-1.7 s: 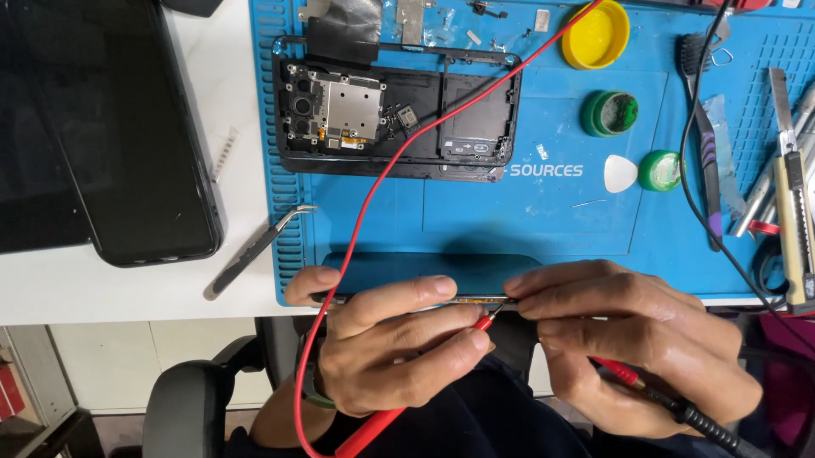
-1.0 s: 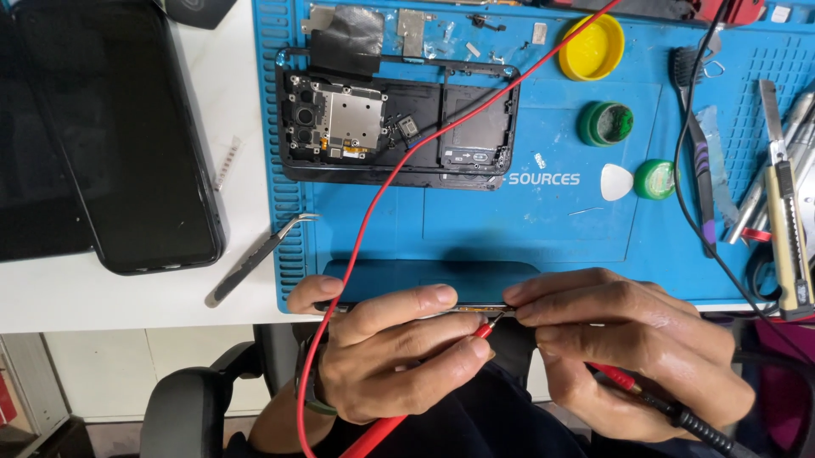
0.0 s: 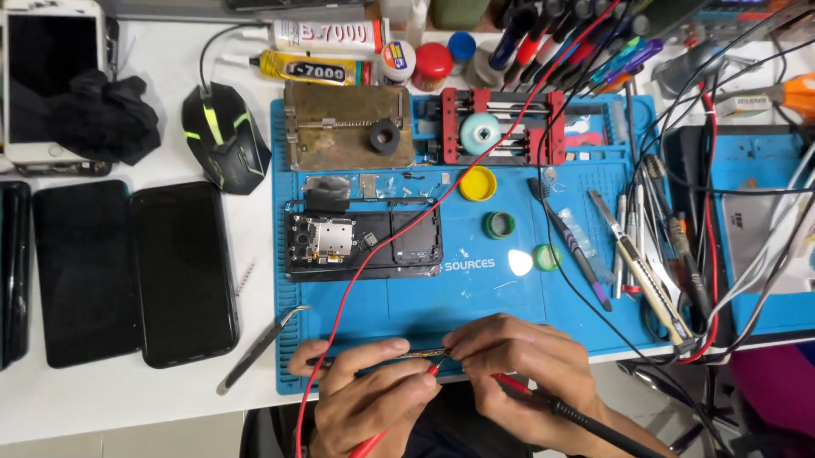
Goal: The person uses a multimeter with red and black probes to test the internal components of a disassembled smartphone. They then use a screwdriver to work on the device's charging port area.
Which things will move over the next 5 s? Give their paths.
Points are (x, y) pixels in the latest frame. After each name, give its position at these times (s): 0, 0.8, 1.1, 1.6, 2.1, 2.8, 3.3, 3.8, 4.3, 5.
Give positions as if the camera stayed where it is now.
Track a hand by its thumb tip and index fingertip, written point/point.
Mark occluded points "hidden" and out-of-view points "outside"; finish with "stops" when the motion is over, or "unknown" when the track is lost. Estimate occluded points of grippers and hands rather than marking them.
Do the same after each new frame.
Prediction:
black multimeter probe with red tip: (550, 403) (540, 389) (535, 387) (537, 386) (549, 397) (566, 387) (549, 377) (548, 376) (548, 373) (576, 393)
right hand: (466, 367)/(469, 376) (459, 360)/(462, 360) (459, 357)/(466, 360) (458, 361)/(463, 356) (469, 363)/(466, 369) (486, 358)/(487, 360) (474, 362)/(474, 360) (474, 359)/(475, 356) (473, 352)/(476, 352) (491, 362)/(493, 368)

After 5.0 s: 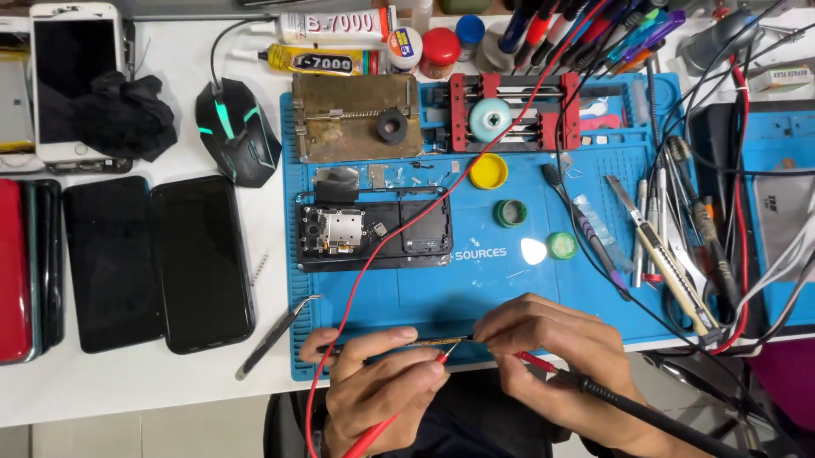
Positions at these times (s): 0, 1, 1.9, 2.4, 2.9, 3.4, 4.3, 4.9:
red multimeter probe: (395, 410) (384, 409) (385, 406) (392, 408) (394, 410) (391, 415) (383, 405) (372, 404)
black multimeter probe with red tip: (581, 383) (560, 359) (559, 359) (575, 369) (580, 378) (581, 379) (551, 361) (503, 385)
opened smartphone body with exposed side contacts: (405, 345) (402, 336) (403, 335) (405, 341) (406, 344) (404, 346) (397, 335) (390, 334)
left hand: (437, 370)/(444, 375) (425, 363)/(433, 368) (423, 367)/(435, 367) (434, 367)/(441, 369) (436, 372)/(442, 373) (438, 373)/(441, 373) (428, 358)/(429, 361) (394, 369)/(422, 362)
right hand: (494, 352)/(497, 358) (476, 336)/(486, 345) (474, 336)/(483, 345) (488, 340)/(493, 352) (495, 346)/(497, 357) (493, 349)/(497, 358) (471, 338)/(477, 343) (436, 368)/(441, 352)

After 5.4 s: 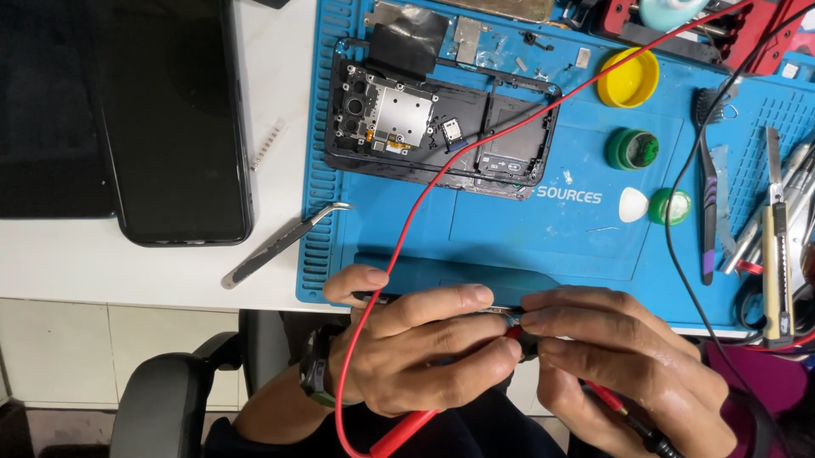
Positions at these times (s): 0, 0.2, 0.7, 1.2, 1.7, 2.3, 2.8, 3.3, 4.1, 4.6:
red multimeter probe: (439, 399) (439, 399) (441, 404) (466, 410) (467, 412) (466, 416) (465, 417) (462, 410) (465, 417) (458, 405)
black multimeter probe with red tip: (642, 427) (642, 428) (648, 436) outside outside outside outside outside outside outside
opened smartphone body with exposed side contacts: (471, 308) (472, 308) (474, 311) (487, 333) (494, 340) (493, 340) (493, 341) (491, 339) (494, 343) (493, 326)
left hand: (478, 369)/(510, 353) (481, 370)/(511, 354) (485, 372)/(513, 359) (522, 363)/(537, 380) (530, 369)/(536, 382) (534, 373)/(535, 383) (531, 366)/(535, 385) (529, 365)/(535, 382) (534, 375)/(537, 386) (518, 362)/(534, 370)
right hand: (531, 366)/(542, 348) (531, 366)/(542, 348) (530, 365)/(549, 353) (588, 394)/(579, 394) (596, 409)/(591, 405) (588, 396)/(595, 406) (588, 396)/(594, 406) (585, 397)/(594, 406) (586, 395)/(590, 408) (571, 397)/(580, 380)

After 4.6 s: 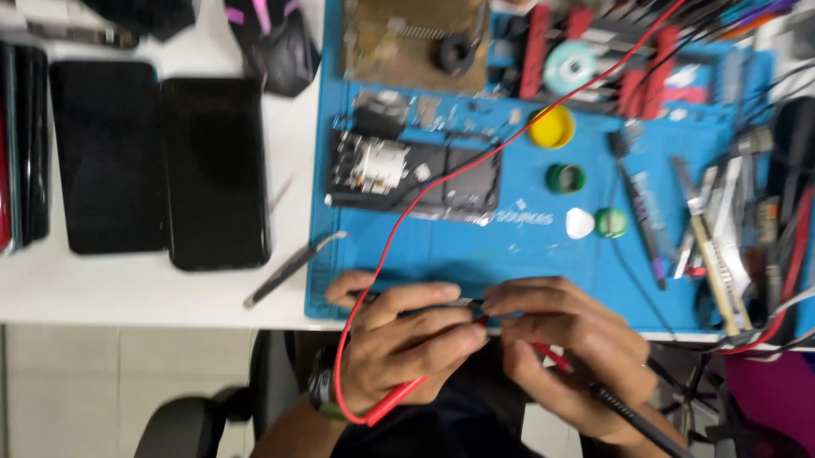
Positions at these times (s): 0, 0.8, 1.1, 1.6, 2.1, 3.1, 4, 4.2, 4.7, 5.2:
red multimeter probe: (425, 371) (415, 374) (418, 372) (421, 374) (429, 379) (429, 380) (424, 374) (417, 372) (458, 296) (461, 298)
black multimeter probe with red tip: (592, 385) (576, 377) (578, 377) (582, 379) (604, 412) (599, 412) (585, 393) (616, 374) hidden hidden
opened smartphone body with exposed side contacts: (446, 303) (438, 299) (439, 298) (441, 300) (451, 315) (451, 316) (447, 304) (442, 298) (449, 301) (460, 317)
left hand: (471, 334)/(482, 337) (453, 331)/(474, 336) (457, 331)/(474, 337) (465, 334)/(477, 335) (481, 343)/(486, 349) (479, 342)/(485, 346) (473, 333)/(481, 339) (461, 328)/(473, 333) (424, 327)/(461, 317) (436, 319)/(460, 323)
right hand: (504, 347)/(508, 332) (490, 336)/(497, 327) (490, 334)/(500, 325) (495, 341)/(501, 324) (514, 346)/(521, 354) (515, 346)/(525, 358) (499, 350)/(506, 337) (521, 338)/(538, 318) (494, 375)/(484, 336) (526, 392)/(506, 346)

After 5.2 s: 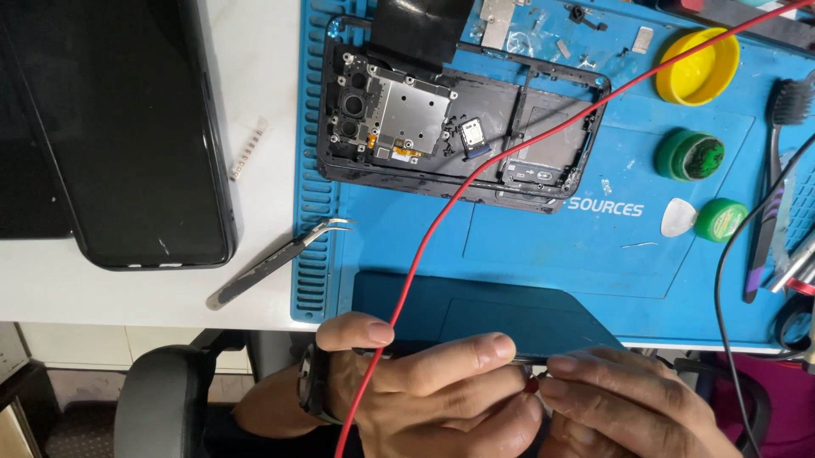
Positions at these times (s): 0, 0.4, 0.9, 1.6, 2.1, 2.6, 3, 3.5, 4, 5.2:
red multimeter probe: (531, 384) (534, 386) (533, 389) hidden hidden (527, 387) (487, 430) outside (531, 392) outside
left hand: (495, 433)/(522, 413) (498, 436)/(527, 409) (490, 450)/(527, 414) outside/(527, 412) outside/(525, 415) (486, 445)/(519, 410) (477, 450)/(521, 411) (479, 453)/(524, 411) (481, 453)/(526, 411) (494, 440)/(525, 417)
right hand: (569, 438)/(553, 381) (564, 443)/(552, 382) (549, 426)/(551, 382) (538, 432)/(537, 397) (542, 406)/(547, 378) (530, 405)/(543, 376) (534, 399)/(542, 378) (533, 417)/(542, 384) (535, 429)/(544, 397) (529, 427)/(546, 397)

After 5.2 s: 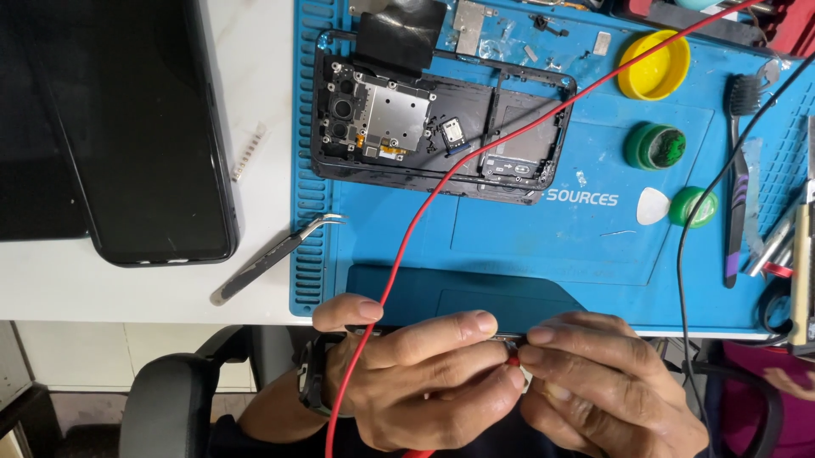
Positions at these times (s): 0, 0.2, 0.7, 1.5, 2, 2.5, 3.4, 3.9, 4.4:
red multimeter probe: (427, 452) (423, 454) (420, 455) (420, 457) (421, 454) (421, 455) (446, 431) (454, 427) (454, 439)
black multimeter probe with red tip: hidden hidden hidden hidden (620, 456) (672, 440) (779, 408) (762, 389) outside
left hand: (480, 402)/(508, 382) (479, 402)/(509, 382) (488, 399)/(508, 383) (488, 401)/(509, 382) (483, 400)/(514, 380) (485, 402)/(510, 382) (516, 378)/(533, 383) (526, 368)/(541, 386) (523, 388)/(537, 394)
right hand: (520, 406)/(533, 373) (517, 402)/(532, 377) (514, 396)/(536, 378) (518, 395)/(533, 370) (526, 396)/(539, 360) (512, 395)/(533, 368) (649, 333)/(674, 332) (627, 313)/(655, 310) (586, 372)/(608, 376)

